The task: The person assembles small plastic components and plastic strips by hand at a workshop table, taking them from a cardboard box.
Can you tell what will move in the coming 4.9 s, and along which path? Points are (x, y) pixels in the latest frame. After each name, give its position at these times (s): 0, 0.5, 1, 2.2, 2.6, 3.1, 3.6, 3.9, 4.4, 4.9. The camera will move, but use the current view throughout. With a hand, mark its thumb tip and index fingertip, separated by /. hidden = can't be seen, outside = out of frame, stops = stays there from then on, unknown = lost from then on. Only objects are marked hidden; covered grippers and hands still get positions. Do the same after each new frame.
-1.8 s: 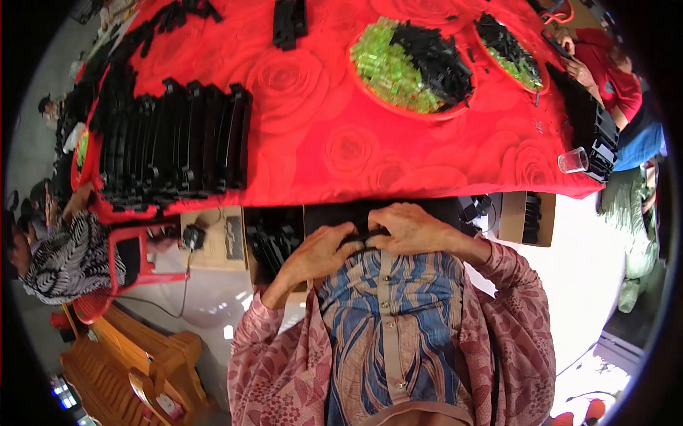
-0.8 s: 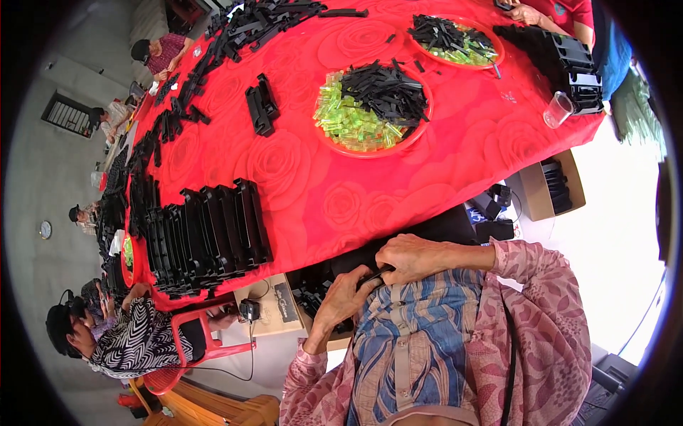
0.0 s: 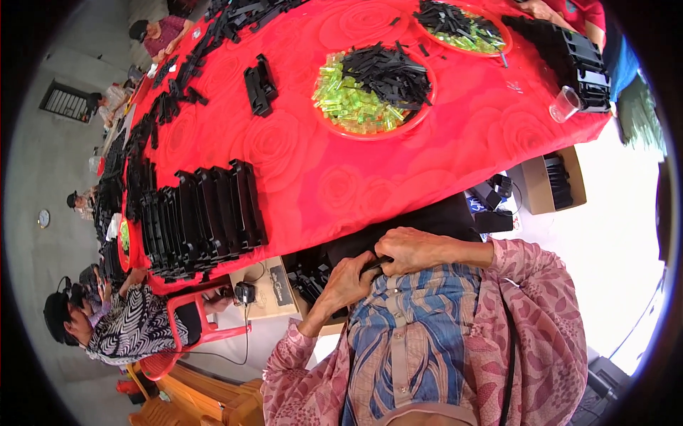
long black plastic part with hooked ends: (377, 261) (376, 251) (376, 251) (354, 190) (360, 191) (365, 191) (365, 190) (367, 194) (367, 188) (355, 190)
left hand: (372, 270)/(373, 261) (370, 263)/(369, 253) (375, 264)/(372, 257) (360, 210)/(355, 209) (368, 216)/(354, 207) (370, 220)/(356, 214) (366, 218)/(354, 212) (373, 222)/(358, 215) (365, 213)/(354, 207) (351, 211)/(353, 216)
right hand: (391, 269)/(393, 262) (388, 260)/(386, 243) (376, 255)/(368, 218) (357, 198)/(351, 184) (366, 197)/(360, 187) (371, 196)/(366, 184) (368, 199)/(364, 186) (369, 201)/(367, 186) (370, 190)/(367, 175) (377, 177)/(381, 137)

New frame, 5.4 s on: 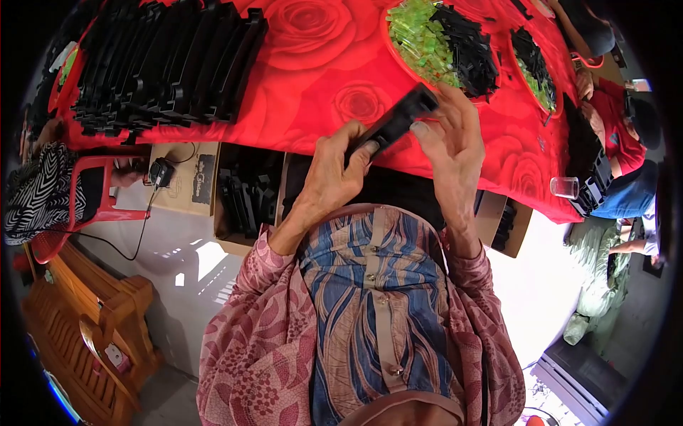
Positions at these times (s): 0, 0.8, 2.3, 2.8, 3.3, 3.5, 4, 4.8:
long black plastic part with hooked ends: (388, 130) (377, 160) (386, 178) (385, 149) (372, 144) (371, 143) (362, 194) (366, 161)
left hand: (369, 145)/(364, 152) (359, 174)/(356, 164) (367, 192)/(368, 183) (372, 146)/(394, 146) (356, 136)/(383, 137) (353, 134)/(382, 137) (377, 178)/(376, 177) (314, 116)/(354, 138)
right hand: (414, 126)/(439, 89) (402, 165)/(407, 144) (397, 180)/(397, 164) (426, 121)/(427, 96) (423, 157)/(424, 136) (417, 166)/(418, 145) (398, 189)/(396, 155) (389, 172)/(392, 160)

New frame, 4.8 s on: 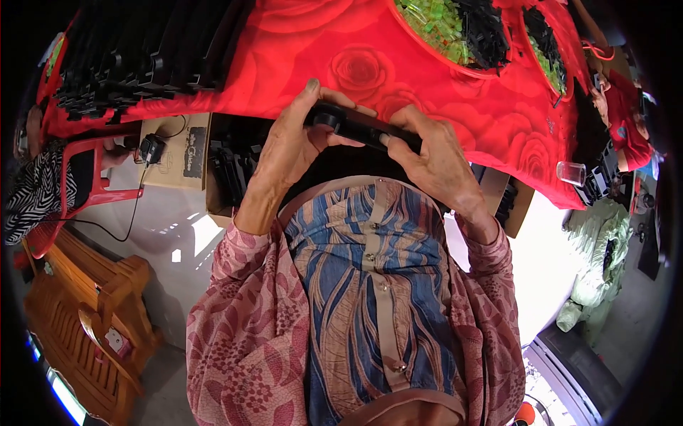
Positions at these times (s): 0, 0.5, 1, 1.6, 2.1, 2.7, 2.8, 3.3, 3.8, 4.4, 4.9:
long black plastic part with hooked ends: (365, 129) (357, 133) (344, 128) (369, 121) (382, 109) (359, 120) (358, 126) (337, 115) (352, 120) (366, 140) (368, 123)
left hand: (308, 79)/(352, 103) (305, 82)/(341, 104) (320, 94)/(338, 111) (357, 87)/(360, 100) (320, 58)/(347, 74) (344, 80)/(344, 96) (341, 88)/(338, 102) (240, 87)/(282, 93) (277, 117)/(299, 116) (335, 154)/(340, 136) (341, 142)/(339, 126)
right hand: (391, 141)/(394, 129) (377, 140)/(383, 129) (361, 144)/(365, 128) (374, 131)/(377, 116) (405, 100)/(393, 96) (374, 131)/(373, 119) (370, 139)/(370, 129) (419, 91)/(422, 68) (403, 109)/(401, 96) (389, 126)/(388, 106) (381, 108)/(380, 78)

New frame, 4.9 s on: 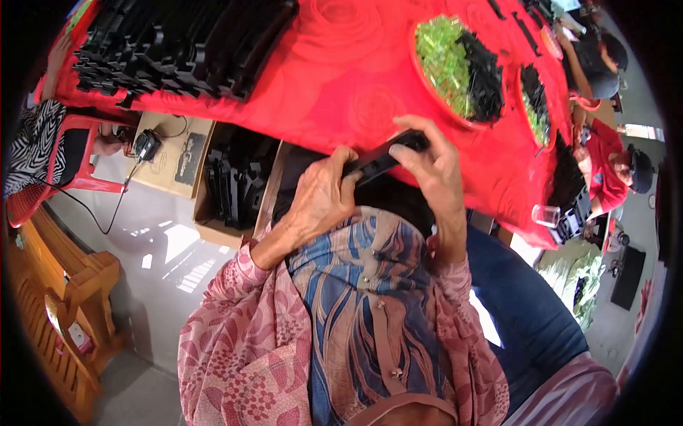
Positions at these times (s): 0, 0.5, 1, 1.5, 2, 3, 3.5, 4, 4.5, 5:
long black plastic part with hooked ends: (379, 162) (375, 156) (369, 164) (361, 174) (366, 172) (368, 155) (359, 161) (407, 204) (470, 199) (512, 212)
left hand: (350, 175)/(350, 161) (365, 171)/(362, 158) (361, 165)/(364, 156) (355, 170)/(362, 170) (361, 174)/(365, 166) (358, 165)/(365, 161) (346, 161)/(351, 149) (409, 208)/(398, 200) (389, 217)/(392, 188) (361, 191)/(363, 177)
right hand: (395, 150)/(397, 124) (391, 155)/(394, 144) (387, 160)/(386, 146) (376, 168)/(379, 150) (383, 166)/(387, 145) (359, 186)/(367, 161) (358, 198)/(364, 181) (417, 207)/(409, 192) (488, 199)/(477, 191) (524, 218)/(512, 210)

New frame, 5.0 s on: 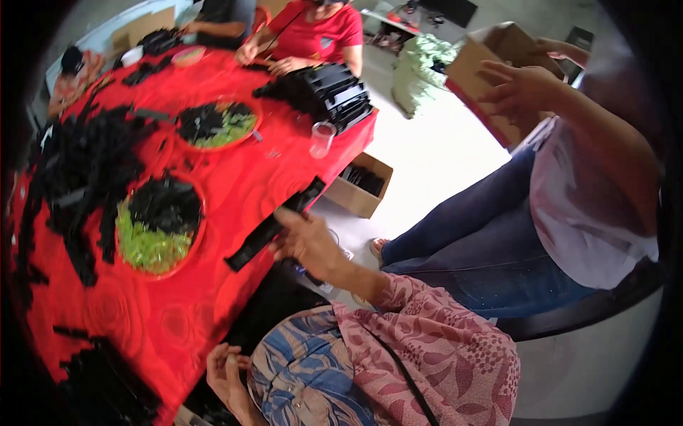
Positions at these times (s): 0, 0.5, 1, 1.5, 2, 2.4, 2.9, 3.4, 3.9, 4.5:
long black plastic part with hooked ends: (274, 224) (267, 229) (305, 192) (436, 84) (407, 179) (377, 205) (370, 217) hidden hidden hidden
open cardboard box with red outer side: (507, 83) (507, 83) (507, 83) (507, 83) (431, 166) (424, 175) (429, 189) (417, 219) (395, 196) (394, 110)
left hand: (231, 354)/(224, 345) (232, 353)/(227, 346) (227, 344)/(225, 338) (339, 188)/(320, 185) (402, 201)/(402, 198) (384, 216)/(385, 204) (375, 227)/(375, 210) (400, 191)/(391, 186) (386, 198)/(380, 201) (221, 373)/(221, 367)
right hand: (281, 212)/(275, 218) (276, 210)/(264, 233) (322, 176)/(306, 180) (433, 85)/(438, 88) (409, 182)/(418, 178) (376, 205)/(377, 198) (375, 220)/(380, 216) (321, 266)/(295, 264) (351, 202)/(327, 185) (310, 172)/(300, 156)

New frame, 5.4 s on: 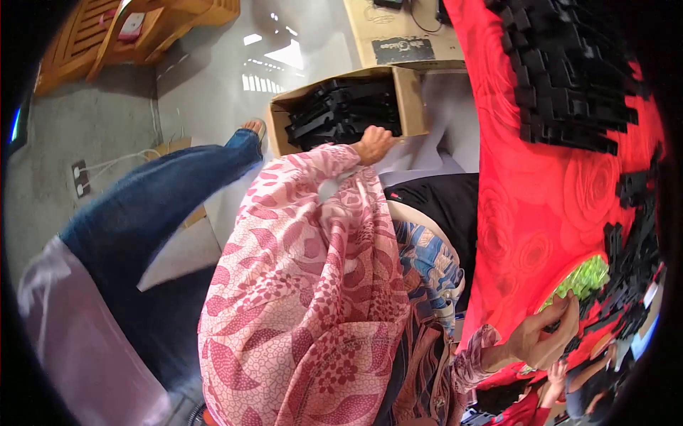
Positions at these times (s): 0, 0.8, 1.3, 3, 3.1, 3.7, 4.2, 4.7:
cardboard box filled with black parts: (344, 112) (264, 57) hidden (333, 76) (333, 76) (333, 76) hidden hidden
open cardboard box with red outer side: hidden (153, 74) (153, 74) (389, 107) (405, 107) (428, 118) (398, 92) (493, 241)
left hand: (385, 147)/(386, 144) (280, 99)/(271, 87) (396, 156)/(385, 168) (407, 146)/(407, 141) (424, 145)/(424, 143) (409, 124)/(412, 123) (410, 132)/(406, 126) (460, 252)/(445, 246)
right hand: (572, 298)/(579, 299) (562, 263)/(569, 255) (538, 250)/(543, 241) (467, 269)/(481, 256) (462, 270)/(474, 257) (452, 264)/(458, 259) (453, 257)/(458, 260) (458, 302)/(461, 304)

